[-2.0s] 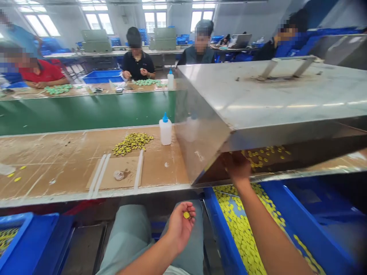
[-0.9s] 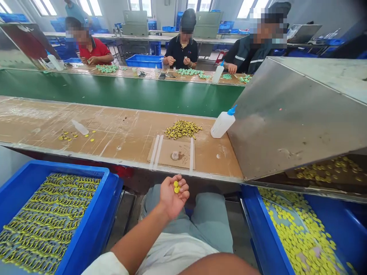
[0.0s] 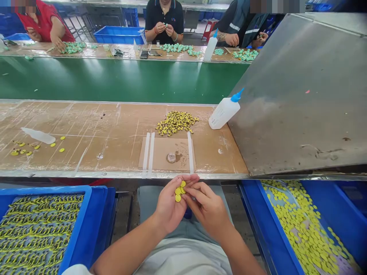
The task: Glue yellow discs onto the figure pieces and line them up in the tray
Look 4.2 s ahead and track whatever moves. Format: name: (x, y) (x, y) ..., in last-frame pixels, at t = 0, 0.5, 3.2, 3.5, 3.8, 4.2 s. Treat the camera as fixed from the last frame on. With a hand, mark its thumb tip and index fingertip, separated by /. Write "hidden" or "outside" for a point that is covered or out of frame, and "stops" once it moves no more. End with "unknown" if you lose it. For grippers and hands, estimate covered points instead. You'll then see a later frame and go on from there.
handful of yellow discs: (179, 192) (176, 197) hidden (169, 230) (153, 188) (152, 159)
yellow disc: hidden (186, 192) hidden (177, 215) (153, 175) (153, 147)
left hand: (182, 179)/(189, 177) (179, 184)/(184, 182) unknown
right hand: (188, 197)/(182, 192) (189, 196)/(187, 199) unknown

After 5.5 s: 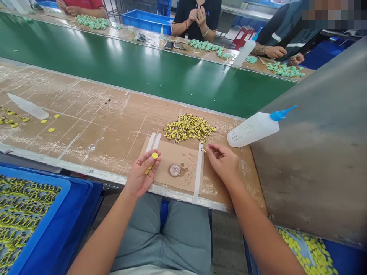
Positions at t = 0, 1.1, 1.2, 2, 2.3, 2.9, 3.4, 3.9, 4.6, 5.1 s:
handful of yellow discs: (147, 170) (149, 170) (149, 170) (147, 170) (148, 171) (147, 171) (147, 171) (153, 185) (159, 193) (158, 194)
yellow disc: (155, 155) (156, 155) (156, 156) (156, 156) (156, 156) (156, 156) (156, 156) (161, 167) (175, 185) (173, 185)
yellow and black figure piece: (204, 150) hidden hidden (176, 167) (176, 168) (177, 167) (176, 167) (188, 169) (180, 185) (177, 185)
left hand: (154, 157)/(154, 151) (156, 158)/(155, 151) (156, 158)/(155, 151) (156, 159)/(156, 151) (156, 159)/(156, 152) (156, 158)/(156, 151) (156, 159)/(157, 151) (161, 169)/(162, 161) (174, 187)/(174, 176) (172, 187)/(173, 178)
right hand: (209, 149)/(209, 145) (204, 157)/(199, 157) (202, 158)/(197, 156) (183, 171)/(179, 165) (183, 171)/(178, 165) (185, 171)/(178, 164) (183, 171)/(177, 164) (192, 170)/(194, 163) (185, 188)/(186, 182) (183, 188)/(183, 184)

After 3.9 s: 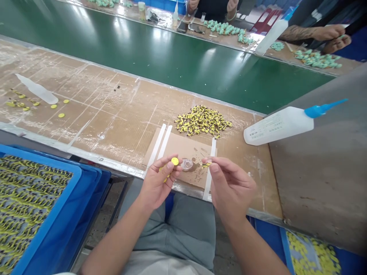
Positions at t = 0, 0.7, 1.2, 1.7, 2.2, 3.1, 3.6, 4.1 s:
handful of yellow discs: (166, 179) (173, 188) (171, 189) (170, 190) (166, 194) (166, 193) (165, 197) hidden
yellow disc: (175, 161) (189, 181) (187, 180) (186, 181) (184, 183) (185, 182) (185, 184) (182, 184)
yellow and black figure piece: (205, 165) (197, 182) (194, 182) (191, 184) (187, 183) (188, 182) (188, 184) (185, 184)
left hand: (174, 163)/(175, 155) (189, 183)/(188, 171) (187, 183)/(187, 173) (186, 183)/(186, 172) (184, 185)/(184, 175) (184, 183)/(182, 171) (184, 188)/(184, 175) (182, 189)/(184, 179)
right hand: (210, 167)/(214, 159) (202, 185)/(205, 180) (199, 185)/(201, 182) (195, 186)/(197, 183) (192, 187)/(194, 185) (192, 185)/(196, 180) (192, 186)/(195, 181) (189, 183)/(191, 179)

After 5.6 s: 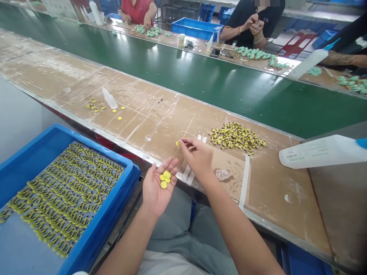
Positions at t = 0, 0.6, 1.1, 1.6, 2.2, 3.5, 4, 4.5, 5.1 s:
handful of yellow discs: (165, 179) (162, 180) (179, 187) (221, 224) (232, 233) hidden (212, 172) (200, 167) (198, 166)
yellow disc: (178, 144) (177, 139) (177, 136) stops
yellow and black figure piece: (179, 142) (178, 137) (178, 134) stops
yellow disc: hidden (165, 167) (194, 182) (242, 227) (246, 232) hidden (215, 156) (208, 151) (206, 150)
yellow and black figure piece: hidden hidden hidden hidden hidden hidden (267, 157) (238, 171) (229, 172)
left hand: (160, 163)/(172, 159) (168, 168)/(168, 159) (195, 183)/(196, 183) (247, 229)/(240, 221) (251, 235)/(246, 224) unknown
right hand: (181, 143)/(180, 141) (174, 136)/(175, 132) (202, 189)/(197, 184) (255, 233)/(241, 235) (263, 241)/(248, 240) (259, 158)/(258, 150) (266, 158)/(266, 154) (243, 174)/(246, 171) (232, 174)/(234, 171)

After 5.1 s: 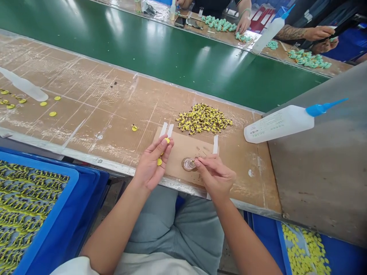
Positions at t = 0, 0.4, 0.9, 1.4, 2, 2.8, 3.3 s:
handful of yellow discs: (159, 162) (158, 162) (158, 163) (158, 166) (169, 178) (167, 182) hidden
yellow disc: (167, 141) (166, 140) (166, 142) (166, 144) (185, 169) stops
yellow and black figure piece: (193, 162) (191, 162) (194, 162) (192, 162) (199, 169) (191, 172) (190, 171)
left hand: (165, 143)/(166, 136) (166, 144)/(166, 136) (165, 142)/(167, 138) (166, 144)/(168, 139) (184, 171)/(187, 162) stops
right hand: (196, 164)/(198, 160) (195, 163)/(196, 161) (198, 164)/(198, 160) (195, 165)/(195, 163) (204, 173)/(210, 168) (195, 178)/(201, 173) (194, 178)/(199, 173)

